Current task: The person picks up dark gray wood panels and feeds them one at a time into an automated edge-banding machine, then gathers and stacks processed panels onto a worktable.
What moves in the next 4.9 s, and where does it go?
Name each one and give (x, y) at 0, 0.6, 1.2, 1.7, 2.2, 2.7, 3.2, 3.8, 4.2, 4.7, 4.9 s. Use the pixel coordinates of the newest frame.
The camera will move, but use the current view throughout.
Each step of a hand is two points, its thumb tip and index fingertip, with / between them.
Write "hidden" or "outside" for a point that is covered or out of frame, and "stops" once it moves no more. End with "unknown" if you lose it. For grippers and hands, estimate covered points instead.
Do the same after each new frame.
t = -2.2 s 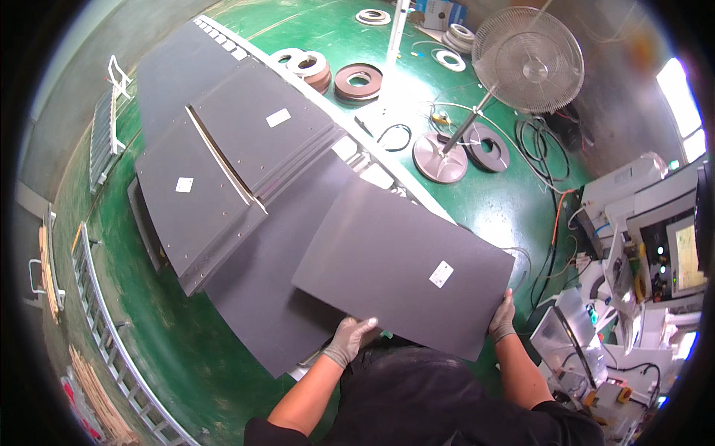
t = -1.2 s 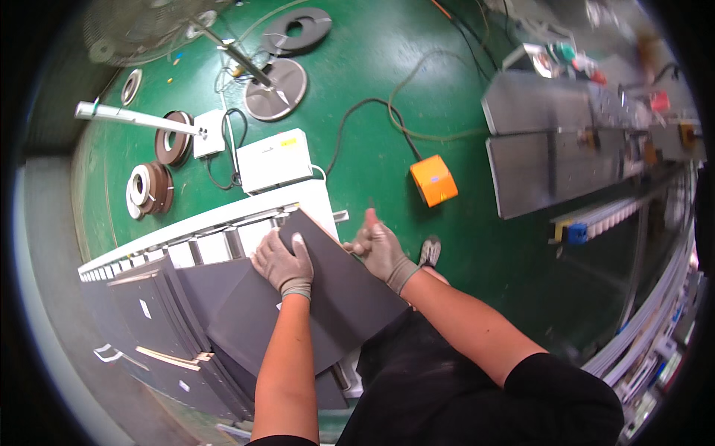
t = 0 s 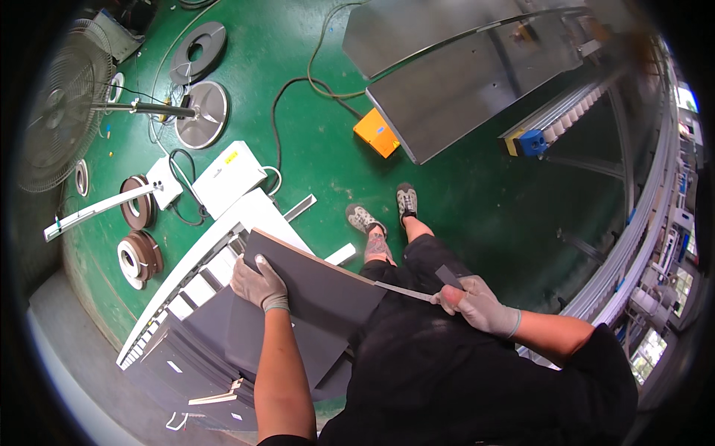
dark gray wood panel with white label: (304, 310) (296, 307) (300, 303) (281, 298) (288, 301) (284, 294) (279, 296) (273, 298) (281, 302) (337, 292) (378, 252)
gray edge-banding strip: (419, 294) (415, 313) hidden hidden (402, 313) (474, 287) hidden hidden hidden hidden hidden
left hand: (260, 257)/(240, 257) (262, 272)/(237, 278) (298, 277)/(265, 283) (267, 281)/(240, 293) (268, 283)/(242, 294) (263, 276)/(236, 286) unknown
right hand: (445, 283)/(455, 305) (359, 262)/(357, 258) (382, 245)/(373, 260) (353, 231)/(370, 246) (358, 263)/(367, 277) (466, 236)/(467, 241) (698, 215)/(697, 208) (365, 280)/(351, 265) (331, 231)/(331, 218) (436, 235)/(454, 236) (520, 208)/(515, 220)

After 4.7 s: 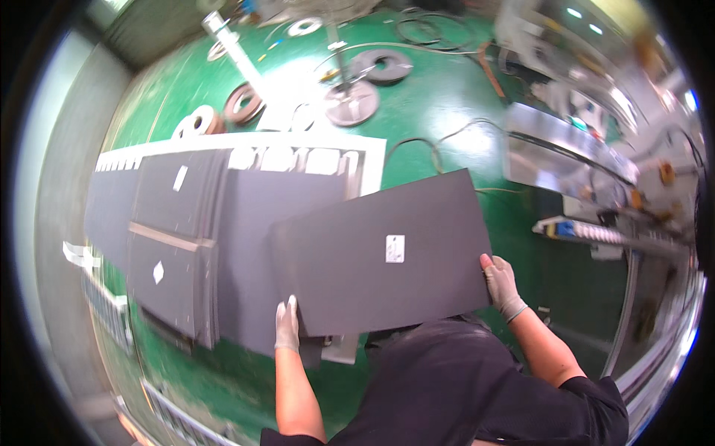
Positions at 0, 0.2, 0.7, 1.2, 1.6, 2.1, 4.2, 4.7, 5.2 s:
dark gray wood panel with white label: (380, 254) (443, 239) (554, 262) (581, 254) (591, 244) (606, 250) hidden hidden hidden
dark gray drilled wood panel with white label: (165, 279) (165, 279) hidden hidden hidden hidden (168, 279) (172, 288) (209, 300)
left hand: (293, 297)/(289, 299) (325, 263)/(329, 268) (534, 191)/(528, 175) (552, 259)/(565, 239) (571, 251)/(579, 227) (594, 254)/(601, 231) (194, 325)/(205, 329) (232, 344)/(245, 346) (256, 326)/(254, 312)
right hand: (486, 255)/(490, 272) (544, 274)/(533, 291) (540, 342)/(531, 335) (558, 335)/(550, 326) (574, 326)/(567, 318) (597, 323)/(589, 317) (537, 216)/(543, 225) (482, 264)/(484, 265) (351, 259)/(347, 259)

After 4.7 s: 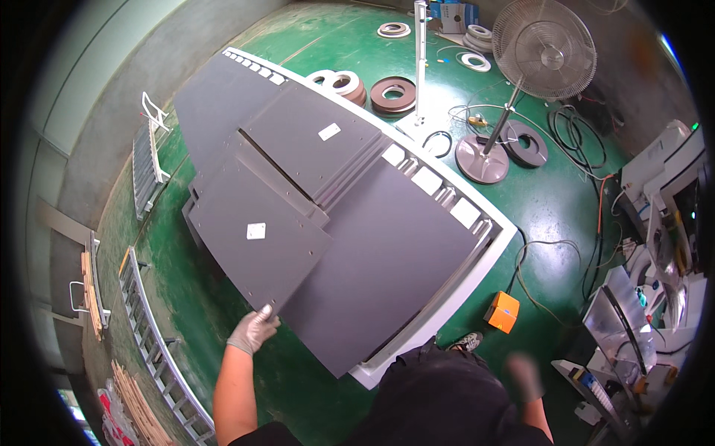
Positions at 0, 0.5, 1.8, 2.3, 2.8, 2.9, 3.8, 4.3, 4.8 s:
dark gray drilled wood panel with white label: (259, 232) (303, 264) (577, 374) (583, 390) (589, 394) (590, 395) (596, 425) hidden hidden
left hand: (267, 306)/(274, 314) (312, 312)/(314, 296) (562, 301)/(564, 316) (589, 340)/(596, 325) (572, 329)/(591, 319) (574, 329)/(591, 320) (579, 329)/(592, 324) (568, 342)/(583, 329) (330, 309)/(336, 314)
right hand: (510, 365)/(510, 367) (447, 312)/(436, 307) (534, 442)/(537, 431) (538, 437)/(536, 432) (554, 444)/(550, 442) outside/(552, 444) outside (585, 365)/(585, 368) (589, 363)/(586, 366)

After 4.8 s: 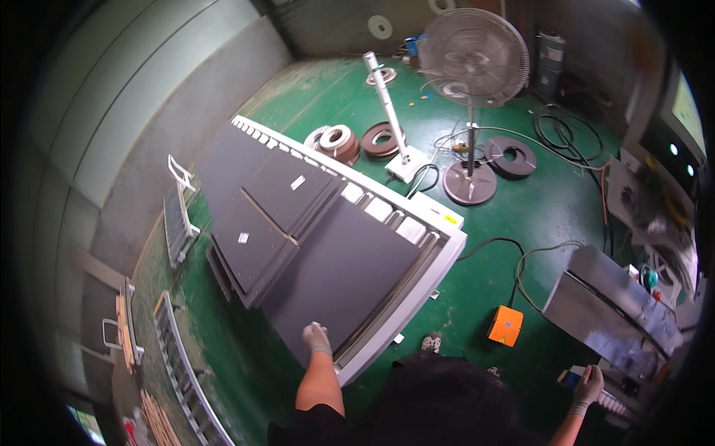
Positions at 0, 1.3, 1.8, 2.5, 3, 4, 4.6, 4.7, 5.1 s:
dark gray drilled wood panel with white label: (251, 243) (243, 254) (300, 286) (470, 282) (569, 388) (628, 403) (625, 427) hidden hidden
left hand: (317, 322)/(322, 326) (259, 320)/(265, 329) (368, 330)/(382, 326) (370, 277)/(396, 271) (538, 323)/(534, 329) (559, 321)/(576, 315) (560, 324)/(576, 318) (563, 324)/(579, 318) (561, 336)/(579, 322)
right hand: (591, 365)/(589, 370) (500, 371)/(500, 375) (377, 297)/(378, 302) (531, 344)/(537, 336) outside outside unknown

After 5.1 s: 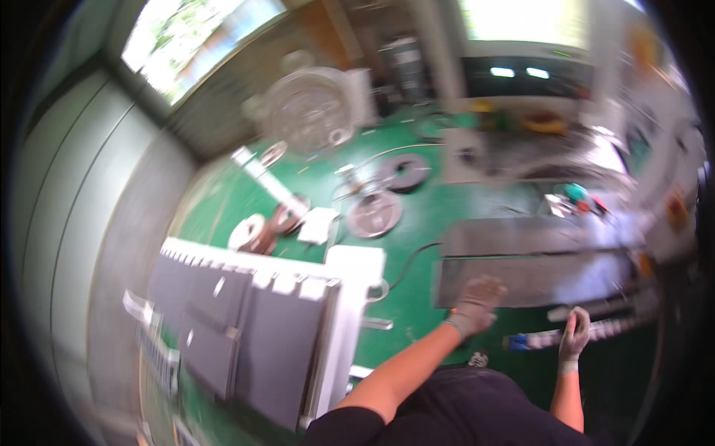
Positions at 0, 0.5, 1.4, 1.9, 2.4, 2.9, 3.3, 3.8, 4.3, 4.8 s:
dark gray wood panel with white label: (207, 351) (207, 351) (209, 354) (227, 376) (268, 369) (320, 323) (447, 332) (521, 362) (553, 369) (591, 345)
left hand: (489, 313)/(501, 292) (302, 387)/(306, 386) (240, 402)/(244, 404) (257, 410)/(265, 408) (287, 404)/(297, 391) (286, 367)/(305, 356) (381, 334)/(393, 335) (459, 308)/(458, 303) (511, 278)/(512, 258) (512, 283)/(513, 255)
right hand: (573, 317)/(576, 315) (557, 304)/(562, 308) (521, 346)/(521, 346) (370, 359)/(377, 356) (338, 335)/(346, 343) (450, 324)/(441, 331) (509, 431)/(501, 420) outside outside/(498, 440) (553, 444)/(543, 436)

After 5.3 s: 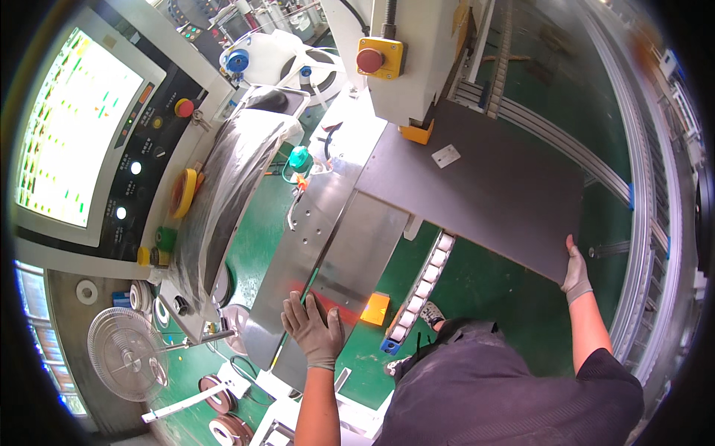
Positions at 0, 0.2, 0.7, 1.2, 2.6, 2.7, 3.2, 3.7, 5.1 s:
dark gray wood panel with white label: (480, 184) (494, 165) (504, 117) hidden hidden hidden hidden hidden hidden
dark gray wood panel with white label: outside outside outside outside outside outside outside outside (430, 328)
left hand: (333, 312)/(308, 297) (333, 313)/(309, 297) (329, 305)/(307, 292) (344, 440)/(339, 435) outside outside outside outside (342, 344)/(315, 323)
right hand: (571, 235)/(554, 236) (577, 212)/(564, 212) (522, 201)/(513, 203) (381, 292)/(397, 282) (375, 379)/(381, 370) (353, 403)/(357, 394) outside (327, 416)/(335, 403) (490, 360)/(487, 357)

